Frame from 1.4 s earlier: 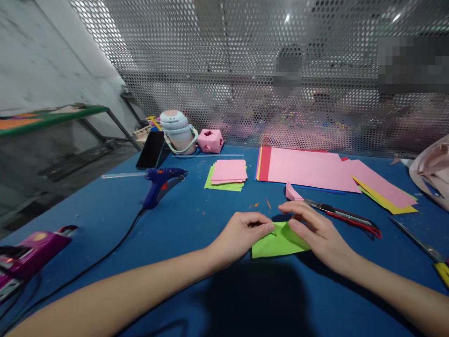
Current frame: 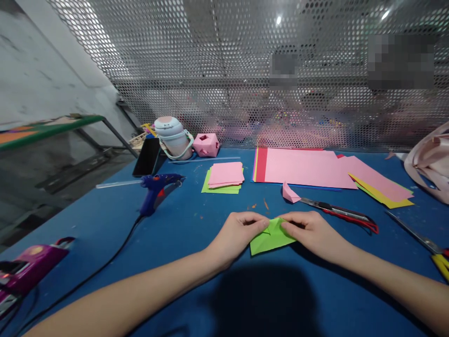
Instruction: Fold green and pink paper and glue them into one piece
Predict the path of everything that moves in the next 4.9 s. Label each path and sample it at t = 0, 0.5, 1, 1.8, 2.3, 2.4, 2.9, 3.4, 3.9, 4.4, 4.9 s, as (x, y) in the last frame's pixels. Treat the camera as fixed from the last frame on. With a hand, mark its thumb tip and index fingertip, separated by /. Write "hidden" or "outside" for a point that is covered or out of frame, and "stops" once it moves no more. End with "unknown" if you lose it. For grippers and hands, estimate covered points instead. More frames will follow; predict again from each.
folded green paper: (272, 237) (273, 240) (274, 244) (272, 248) (272, 246) (272, 246) (274, 251) (274, 249) (275, 251) (277, 237) (276, 239)
left hand: (271, 221)/(273, 228) (272, 225)/(279, 222) (272, 230)/(281, 227) (276, 230)/(282, 228) (275, 230)/(279, 228) (275, 229)/(278, 230) (274, 233)/(281, 233) (274, 232)/(279, 234) (272, 234)/(278, 235) (269, 224)/(273, 223) (259, 226)/(274, 218)
right hand: (282, 224)/(271, 226) (282, 225)/(273, 231) (284, 226)/(279, 235) (285, 228)/(279, 237) (284, 228)/(277, 236) (284, 229)/(277, 238) (282, 231)/(278, 241) (282, 229)/(277, 240) (279, 232)/(276, 239) (284, 223)/(281, 231) (283, 225)/(279, 231)

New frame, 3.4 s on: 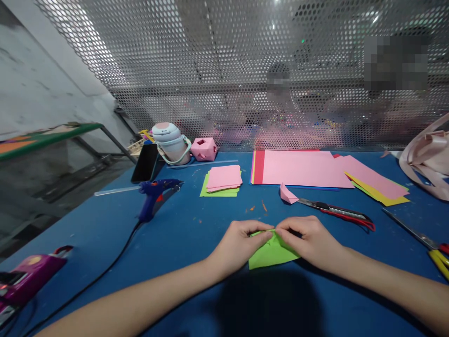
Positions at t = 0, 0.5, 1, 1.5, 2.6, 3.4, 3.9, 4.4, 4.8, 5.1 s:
folded green paper: (272, 251) (274, 252) (275, 238) (274, 240) (268, 236) (270, 239) (272, 240) stops
left hand: (272, 234)/(278, 235) (270, 235)/(277, 236) (267, 226)/(271, 224) (257, 228)/(272, 219) (267, 229)/(260, 232) (266, 226)/(258, 227) (267, 231)/(259, 233) (269, 234)/(261, 237) (269, 236)/(263, 239) (271, 232)/(262, 239)
right hand: (279, 230)/(275, 241) (277, 233)/(274, 240) (282, 224)/(279, 232) (281, 226)/(277, 233) (280, 217)/(273, 222) (279, 230)/(277, 225) (274, 233)/(271, 227) (274, 232)/(276, 229) (276, 238)/(271, 228) (279, 232)/(276, 228)

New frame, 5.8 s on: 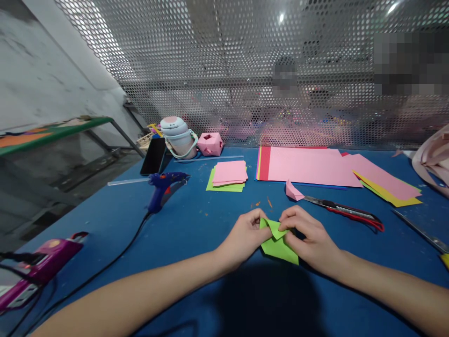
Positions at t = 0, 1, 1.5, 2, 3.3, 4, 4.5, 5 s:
folded green paper: (277, 242) (278, 243) (280, 248) (283, 256) (280, 237) (281, 232) (287, 239) (285, 247)
left hand: (274, 232)/(269, 229) (278, 228)/(278, 236) (277, 230)/(278, 241) (279, 235)/(278, 251) (276, 221)/(281, 230) (276, 217)/(286, 221) (277, 222)/(286, 230) (276, 224)/(278, 239)
right hand: (289, 230)/(280, 234) (290, 237)/(278, 238) (284, 232)/(278, 232) (279, 235)/(275, 234) (281, 223)/(278, 232) (284, 221)/(281, 229) (285, 217)/(277, 228) (282, 222)/(277, 230)

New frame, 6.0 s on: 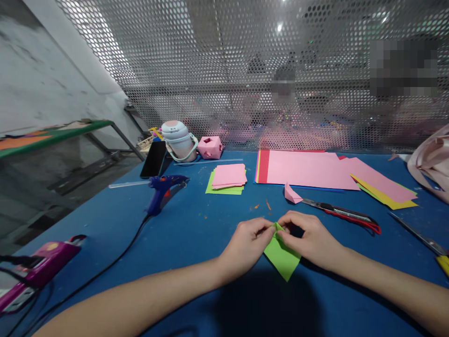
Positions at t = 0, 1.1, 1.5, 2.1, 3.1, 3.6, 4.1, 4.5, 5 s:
folded green paper: (282, 253) (284, 246) (282, 251) (281, 235) (283, 229) (277, 225) (275, 234) stops
left hand: (275, 228)/(281, 236) (275, 225)/(277, 235) (276, 228)/(275, 235) (271, 222)/(263, 228) (271, 219)/(270, 224) (275, 231)/(266, 222) (280, 227)/(276, 228) (280, 226)/(275, 230) (279, 226)/(276, 233)
right hand: (280, 230)/(278, 234) (281, 228)/(279, 236) (279, 227)/(274, 233) (282, 222)/(273, 226) (287, 213)/(278, 217) (285, 221)/(278, 201) (282, 224)/(284, 226) (287, 228)/(281, 233) (287, 223)/(286, 231)

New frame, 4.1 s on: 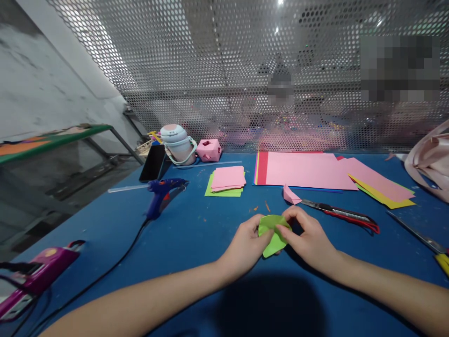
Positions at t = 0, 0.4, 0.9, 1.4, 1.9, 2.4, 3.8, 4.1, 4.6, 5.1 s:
left hand: (280, 229)/(275, 229) (279, 227)/(274, 231) (278, 227)/(275, 235) (272, 229)/(272, 237) (271, 229)/(281, 232) (271, 227)/(281, 232) (269, 220)/(275, 227) (275, 228)/(272, 236) (273, 223)/(283, 219) (273, 221)/(283, 218)
right hand: (281, 225)/(283, 227) (286, 229)/(280, 234) (286, 225)/(285, 232) (282, 232)/(279, 237) (278, 224)/(276, 226) stops

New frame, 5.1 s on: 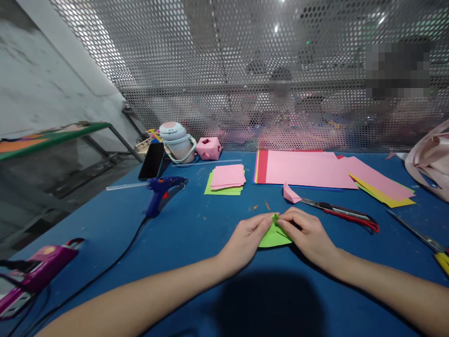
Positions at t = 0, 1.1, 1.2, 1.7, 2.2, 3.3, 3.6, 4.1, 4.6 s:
folded green paper: (275, 234) (277, 237) (277, 237) (277, 240) (277, 239) (279, 245) (274, 239) (274, 237) (273, 232)
left hand: (273, 219)/(283, 216) (275, 223)/(287, 215) (276, 224)/(288, 216) (274, 222)/(288, 216) (273, 220)/(285, 214) (279, 229)/(284, 244) (275, 225)/(283, 233) (274, 226)/(275, 234) (272, 221)/(271, 227)
right hand: (280, 221)/(277, 227) (280, 219)/(279, 232) (280, 220)/(279, 233) (280, 222)/(278, 231) (282, 222)/(279, 230) (281, 227)/(274, 231) (276, 230)/(274, 224) (278, 226)/(279, 232) (278, 221)/(273, 222)

